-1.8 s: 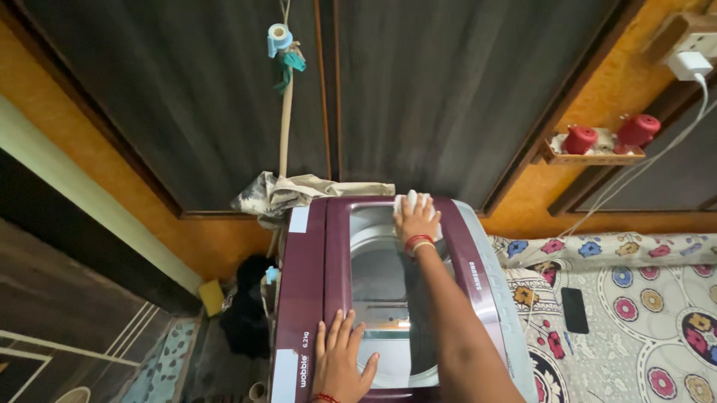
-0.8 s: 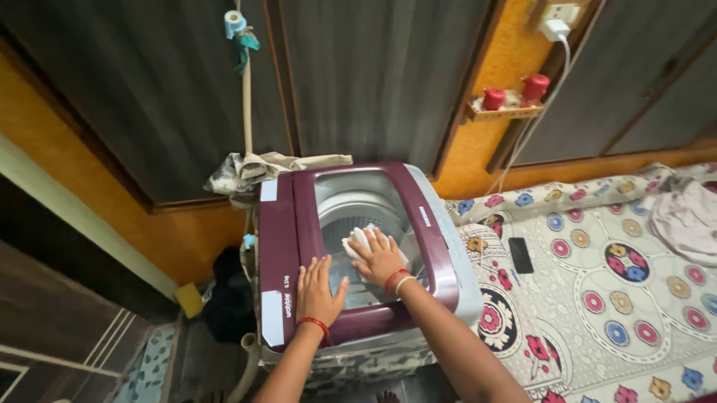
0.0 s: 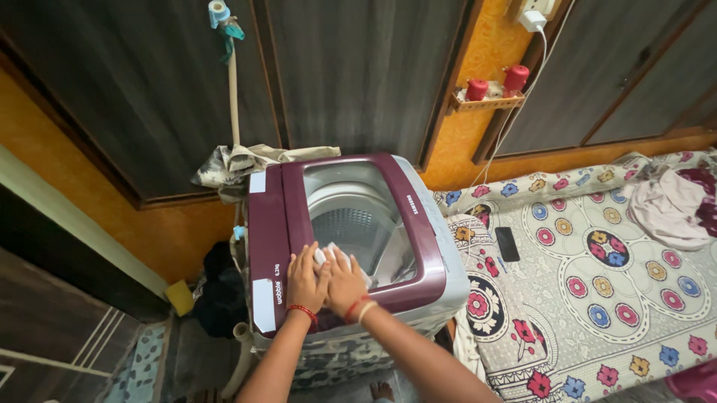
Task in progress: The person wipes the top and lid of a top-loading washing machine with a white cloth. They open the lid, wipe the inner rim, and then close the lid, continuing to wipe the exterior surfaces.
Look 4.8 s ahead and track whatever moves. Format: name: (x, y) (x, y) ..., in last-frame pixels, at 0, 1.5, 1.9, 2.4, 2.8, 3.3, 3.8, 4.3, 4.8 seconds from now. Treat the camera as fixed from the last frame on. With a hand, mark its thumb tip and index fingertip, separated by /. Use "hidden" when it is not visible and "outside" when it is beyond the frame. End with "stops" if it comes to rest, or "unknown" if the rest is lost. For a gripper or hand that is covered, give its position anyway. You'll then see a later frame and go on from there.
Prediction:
white cloth: (337, 264) (407, 242) (393, 191) (354, 166) (310, 182) (332, 213) (365, 243) (336, 257) (347, 291)
left hand: (328, 264)/(315, 244) (345, 269)/(321, 245) (344, 272)/(323, 249) (344, 271)/(325, 253) (339, 271)/(323, 252) (336, 270)/(324, 255) (333, 264)/(320, 250) (319, 266)/(313, 250) (321, 263)/(315, 251)
right hand: (319, 286)/(314, 258) (393, 251)/(396, 229) (377, 197)/(382, 181) (335, 169)/(342, 154) (295, 191)/(293, 173) (320, 231)/(314, 211) (346, 260)/(350, 233) (319, 269)/(318, 243) (323, 314)/(319, 290)

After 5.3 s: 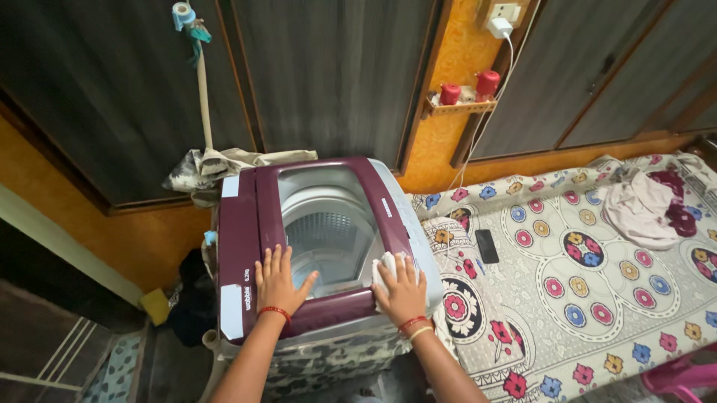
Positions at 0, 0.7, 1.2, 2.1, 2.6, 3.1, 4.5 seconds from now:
white cloth: (392, 272) (377, 192) (357, 169) (251, 213) (285, 284) (361, 300) (366, 188)
left hand: (315, 274)/(286, 247) (310, 274)/(274, 246) (312, 270)/(279, 247) (297, 254)/(268, 236) (254, 258)/(241, 243) (321, 285)/(301, 263) (348, 255)/(320, 231)
right hand: (373, 286)/(380, 262) (363, 205)/(368, 183) (339, 172)/(349, 158) (240, 234)/(228, 214) (260, 326)/(246, 299) (349, 322)/(341, 303) (351, 196)/(358, 177)

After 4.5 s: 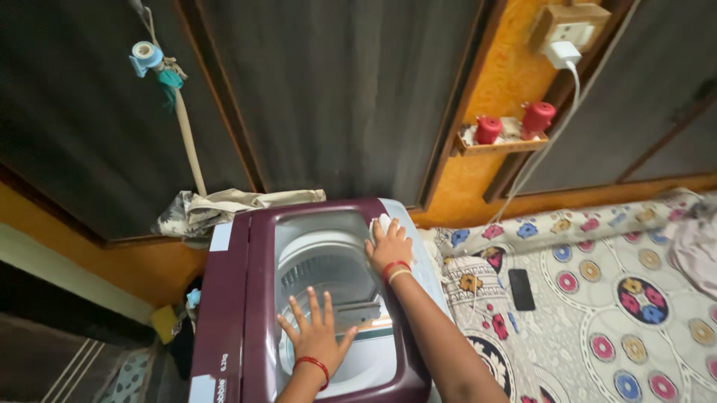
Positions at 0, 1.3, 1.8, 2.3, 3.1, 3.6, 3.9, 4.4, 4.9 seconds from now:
white cloth: (385, 234) (429, 274) (448, 338) outside (390, 344) (393, 312) (387, 255) (348, 205) (271, 238)
left hand: (355, 330)/(324, 293) (363, 350)/(337, 307) (365, 386)/(342, 335) outside/(347, 353) (308, 380)/(276, 338) (298, 349)/(272, 310) (301, 344)/(274, 305) (308, 343)/(274, 305) (315, 341)/(261, 293)
right hand: (367, 243)/(377, 219) (417, 275)/(426, 259) (438, 337)/(447, 321) outside/(403, 394) (372, 342)/(381, 319) (367, 322)/(389, 295) (368, 267)/(379, 244) (330, 210)/(340, 193) (257, 260)/(250, 236)

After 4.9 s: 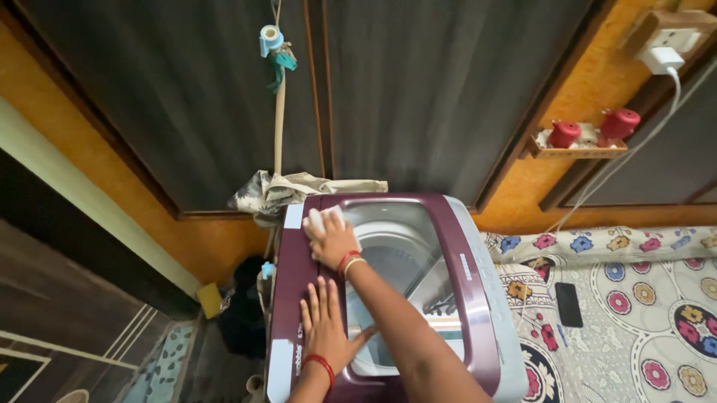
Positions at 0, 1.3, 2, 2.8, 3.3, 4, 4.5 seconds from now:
white cloth: (327, 226) (397, 394) (482, 355) (448, 237) (401, 201) (323, 250) (418, 234)
left hand: (377, 328)/(326, 277) (352, 339)/(324, 296) (351, 337)/(319, 300) (368, 326)/(328, 288) (372, 321)/(331, 287) (358, 308)/(316, 272) (361, 313)/(323, 282)
right hand: (313, 246)/(307, 223) outside (467, 370)/(482, 342) (431, 247)/(439, 223) (378, 205)/(391, 192) (312, 275)/(299, 256) (400, 251)/(400, 226)

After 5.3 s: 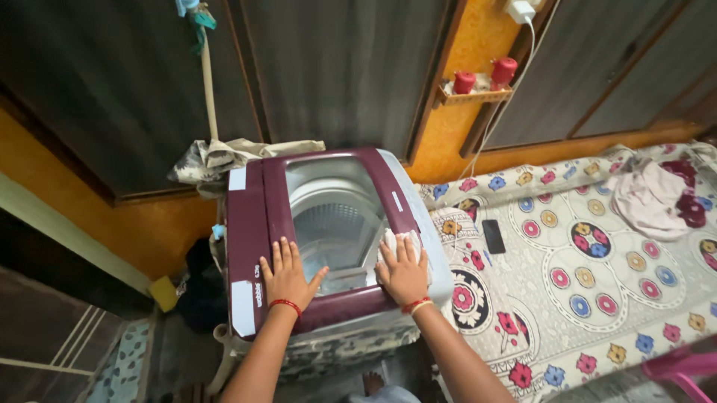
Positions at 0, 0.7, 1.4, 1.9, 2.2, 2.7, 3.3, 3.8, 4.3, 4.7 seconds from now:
white cloth: (399, 251) (331, 287) (332, 258) (358, 203) (356, 177) (327, 165) (277, 199) (280, 244) (301, 283) (358, 261)
left hand: (327, 269)/(289, 240) (305, 274)/(295, 251) (359, 282)/(352, 251) (380, 219)/(379, 197) (376, 184)/(368, 166) (348, 170)/(336, 153) (299, 203)/(282, 183) (306, 255)/(288, 228) (330, 297)/(310, 269) (382, 283)/(370, 250)
right hand: (379, 265)/(383, 242) (314, 301)/(316, 267) (386, 251)/(391, 231) (386, 228)/(387, 204) (380, 214)/(383, 192) (378, 209)/(380, 189) (378, 214)/(380, 195) (390, 227)/(393, 209) (414, 223)/(411, 216) (410, 230)/(407, 226)

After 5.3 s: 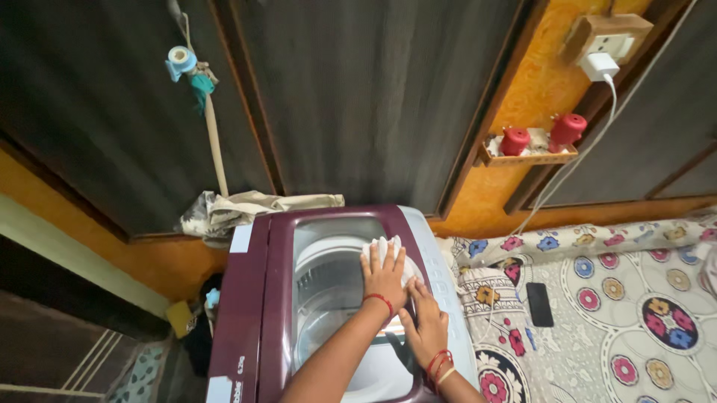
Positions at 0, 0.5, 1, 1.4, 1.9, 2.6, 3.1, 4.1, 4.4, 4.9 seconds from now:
white cloth: (387, 257) (372, 223) (310, 230) (300, 279) (311, 367) (377, 310) (385, 248) (395, 285) (400, 342) (314, 385)
left hand: (412, 281)/(401, 247) (396, 230)/(374, 207) (336, 234)/(310, 213) (327, 289)/(306, 258) (341, 389)/(322, 346) (403, 350)/(397, 308) (410, 264)/(396, 234) (418, 311)/(409, 273) (420, 380)/(420, 337) outside/(335, 376)
right hand: (401, 313)/(412, 286) (399, 303)/(407, 283) (400, 303)/(403, 293) (407, 293)/(408, 286) (416, 296)/(417, 292) (405, 322)/(403, 315) (391, 333)/(402, 310) (424, 321)/(433, 297) (441, 313)/(442, 296) (442, 297)/(442, 287)

